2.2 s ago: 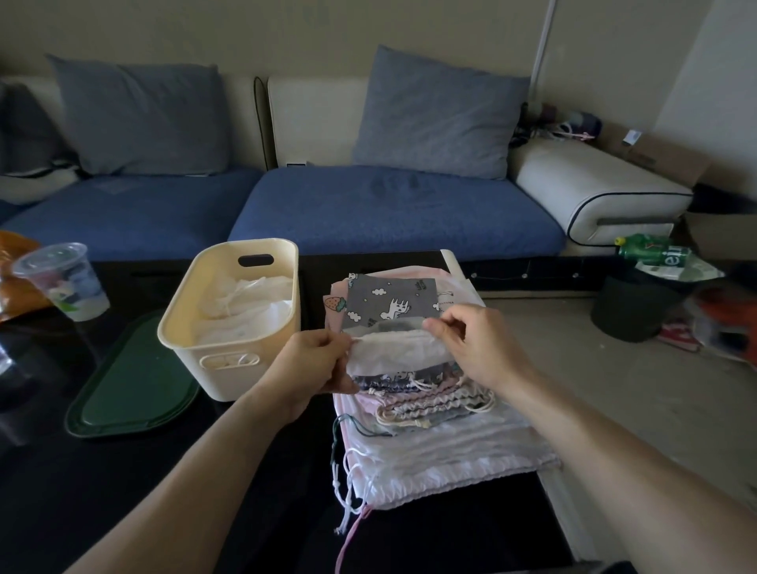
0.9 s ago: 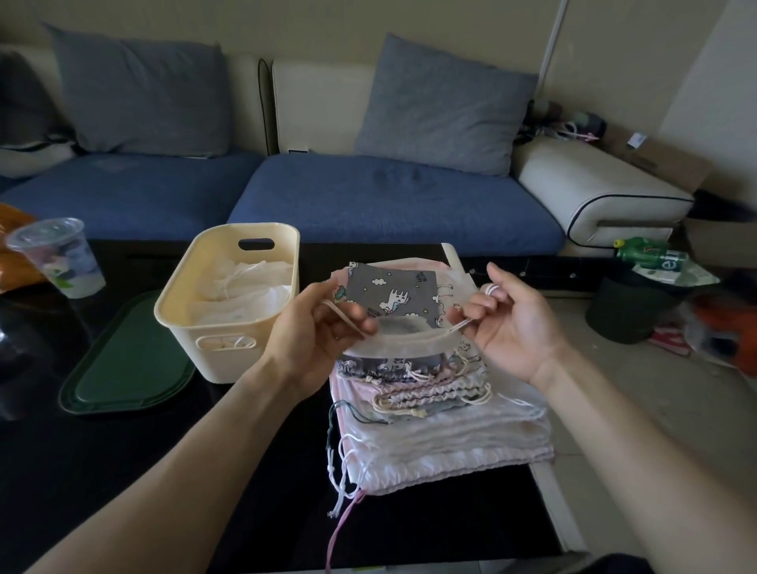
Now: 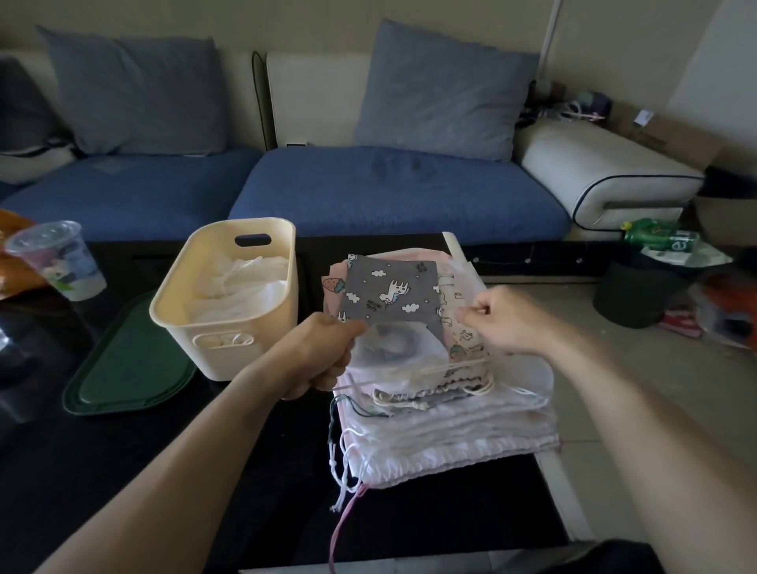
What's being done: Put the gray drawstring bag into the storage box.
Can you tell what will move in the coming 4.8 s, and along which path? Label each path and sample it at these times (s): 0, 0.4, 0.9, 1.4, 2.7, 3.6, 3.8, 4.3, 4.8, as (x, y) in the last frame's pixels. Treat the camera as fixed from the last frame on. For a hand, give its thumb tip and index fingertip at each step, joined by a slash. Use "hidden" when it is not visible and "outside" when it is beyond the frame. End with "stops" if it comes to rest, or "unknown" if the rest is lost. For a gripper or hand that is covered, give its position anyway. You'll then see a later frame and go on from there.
translucent white drawstring pouch with cable: (399, 355) (410, 368) (406, 379) (396, 364) (407, 363) (413, 389) (416, 375) (418, 368) (433, 377)
left hand: (363, 323)/(342, 341) (382, 282)/(402, 312) (407, 344)/(399, 284) (327, 301)/(341, 292) (391, 304)/(389, 318) (433, 367)/(424, 358) (426, 349)/(418, 349) (410, 333)/(420, 321) (420, 356)/(427, 370)
right hand: (452, 310)/(482, 328) (413, 331)/(408, 354) (394, 327)/(387, 359) (407, 316)/(393, 346) (411, 291)/(392, 321) (390, 314)/(395, 346) (403, 294)/(389, 324) (406, 297)/(407, 339) (409, 330)/(419, 304)

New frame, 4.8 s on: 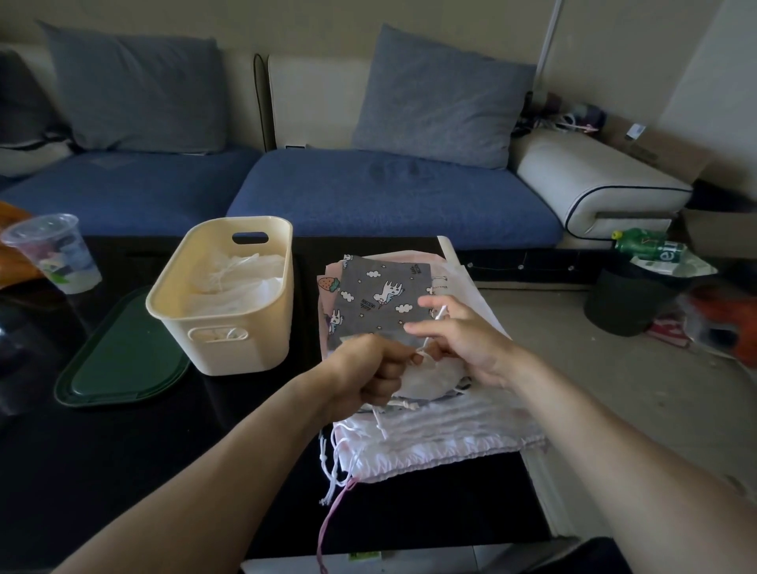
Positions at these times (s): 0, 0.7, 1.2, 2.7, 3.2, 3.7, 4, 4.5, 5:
translucent white drawstring pouch with cable: (423, 374) (414, 364) (403, 364) (388, 357) (393, 356) (397, 362) (410, 369) (400, 388) (406, 379)
left hand: (411, 353)/(417, 367) (398, 334)/(392, 343) (396, 333)/(392, 354) (366, 329)/(353, 347) (381, 333)/(382, 358) (391, 346)/(403, 362) (399, 354)/(401, 369) (402, 360)/(403, 382) (397, 357)/(399, 382)
right hand: (401, 328)/(412, 304) (397, 346)/(399, 328) (399, 344)/(416, 354) (400, 363)/(400, 360) (382, 389)/(391, 392) (409, 363)/(414, 367) (393, 339)/(406, 346) (391, 327)/(393, 340) (420, 352)/(407, 351)

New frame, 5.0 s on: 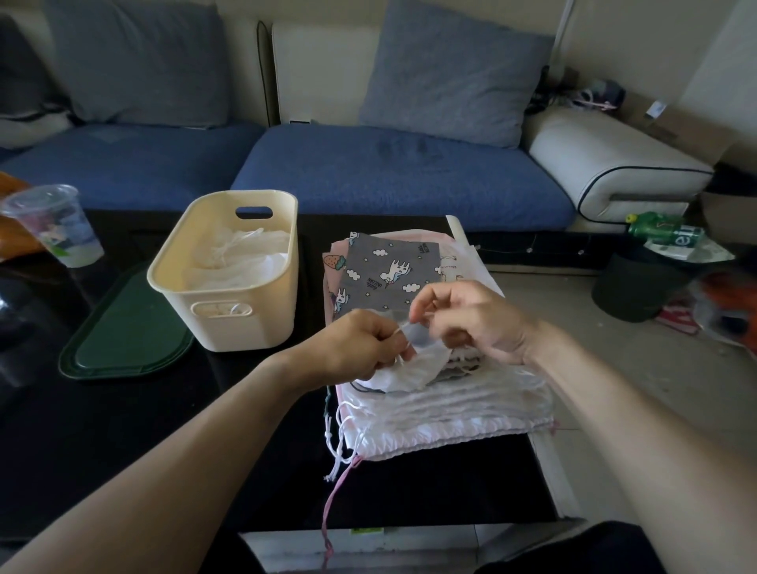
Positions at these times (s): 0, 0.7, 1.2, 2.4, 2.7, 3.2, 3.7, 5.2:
translucent white drawstring pouch with cable: (414, 359) (389, 332) (404, 357) (411, 338) (403, 334) (399, 331) (387, 334) (386, 341)
left hand: (404, 336)/(406, 362) (392, 364)/(391, 382) (392, 322)/(379, 336) (394, 304)/(395, 311) (387, 303)/(395, 304) (388, 297)/(393, 295) (390, 293)/(391, 298) (370, 308)/(365, 330)
right hand: (429, 331)/(416, 329) (403, 374)/(403, 366) (398, 324)/(406, 327) (406, 309)/(403, 308) (401, 308)/(405, 322) (399, 303)/(401, 316) (381, 320)/(391, 310) (396, 364)/(409, 363)

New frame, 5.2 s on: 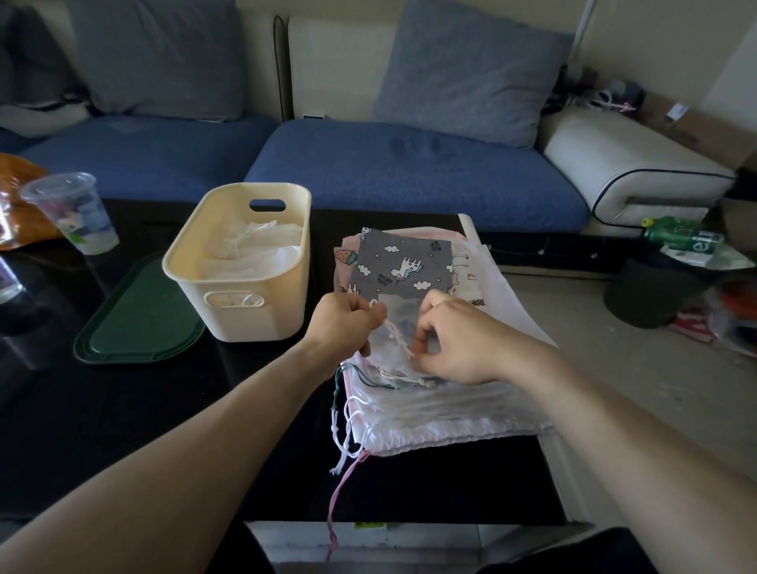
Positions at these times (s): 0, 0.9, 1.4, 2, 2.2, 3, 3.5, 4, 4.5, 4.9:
translucent white drawstring pouch with cable: (396, 337) (396, 348) (413, 342) (402, 293) (412, 308) (366, 260) (278, 222) (260, 252) (280, 272) (253, 262)
left hand: (381, 303)/(375, 325) (388, 305)/(379, 315) (418, 361)/(403, 313) (370, 263)/(357, 266) (359, 252)/(346, 242) (335, 245)/(319, 274) (220, 260)/(212, 231) (218, 261)/(219, 300) (224, 253)/(235, 276) (284, 251)/(305, 248)
right hand: (406, 360)/(419, 360) (413, 393)/(428, 385) (436, 344)/(451, 344) (441, 313)/(445, 305) (462, 261)/(460, 255) (372, 272)/(399, 233) (293, 203)/(278, 180) (257, 245)/(236, 211) (250, 266)/(243, 263) (359, 228)/(361, 240)

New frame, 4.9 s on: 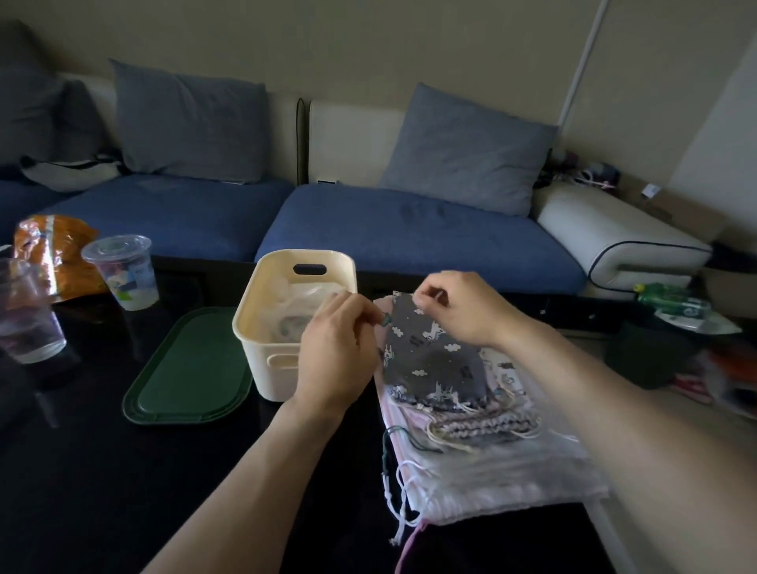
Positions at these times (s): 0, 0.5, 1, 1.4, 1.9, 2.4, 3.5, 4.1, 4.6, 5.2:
gray unicorn-print drawstring bag: (433, 354) (441, 353) (447, 343) (462, 345) (471, 351) (475, 348) (467, 390) (492, 400) (494, 388) (457, 391)
left hand: (357, 322)/(375, 319) (419, 412)/(428, 394) (420, 393)/(410, 384) (419, 386)/(411, 380) (408, 329)/(410, 366) (386, 315)/(424, 349) (436, 376)/(424, 391) (470, 373)/(475, 403) (467, 354)/(475, 344) (426, 367)/(436, 372)
right hand: (416, 300)/(419, 311) (466, 410)/(467, 398) (492, 347)/(482, 364) (514, 346)/(509, 344) (543, 367)/(531, 359) (553, 353)/(547, 347) (507, 389)/(504, 400) (499, 363)/(532, 396) (446, 416)/(440, 420) (477, 360)/(462, 373)

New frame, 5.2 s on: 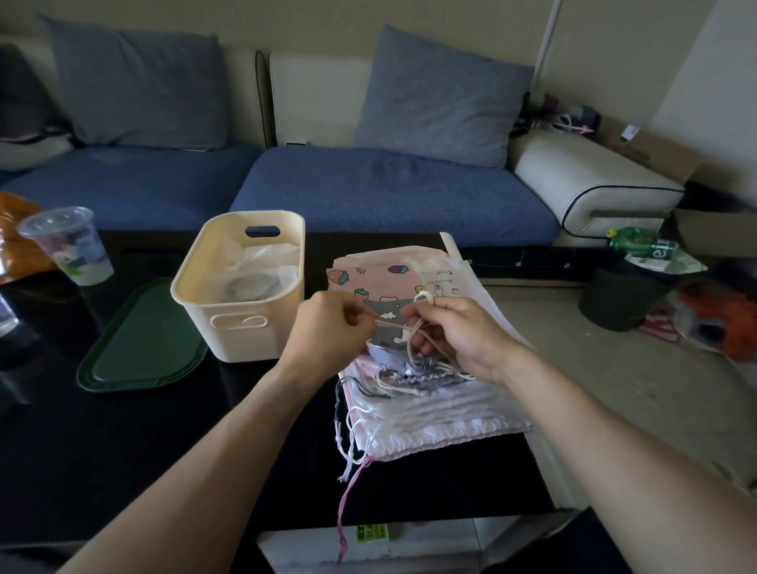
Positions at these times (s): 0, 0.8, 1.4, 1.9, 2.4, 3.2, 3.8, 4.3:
gray unicorn-print drawstring bag: (394, 336) (421, 353) (434, 350) (423, 349) (413, 329) (409, 351) (414, 350) (413, 341)
left hand: (364, 315)/(374, 320) (415, 340)/(413, 304) (425, 319)/(434, 310) (408, 326)/(411, 340) (389, 311)/(390, 317) (399, 298)/(401, 318) (401, 303)/(403, 316) (396, 306)/(393, 317)
right hand: (417, 306)/(402, 319) (407, 304)/(391, 315) (418, 299)/(413, 305) (408, 297)/(414, 296) (390, 338)/(395, 306) (426, 300)/(415, 306) (434, 293)/(459, 304) (477, 265)/(498, 283)

